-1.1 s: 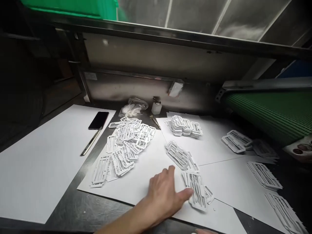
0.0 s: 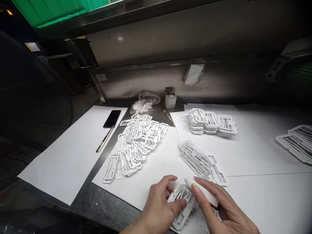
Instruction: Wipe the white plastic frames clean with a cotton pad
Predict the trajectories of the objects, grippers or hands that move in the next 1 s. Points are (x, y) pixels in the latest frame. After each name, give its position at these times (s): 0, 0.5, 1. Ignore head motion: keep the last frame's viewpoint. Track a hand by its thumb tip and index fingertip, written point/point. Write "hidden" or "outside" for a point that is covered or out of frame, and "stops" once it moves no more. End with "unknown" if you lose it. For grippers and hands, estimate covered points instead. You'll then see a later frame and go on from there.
white plastic frame: (181, 204) (176, 193) (178, 197)
left hand: (186, 202)/(181, 185) (173, 191)/(176, 183) (177, 202)/(182, 189)

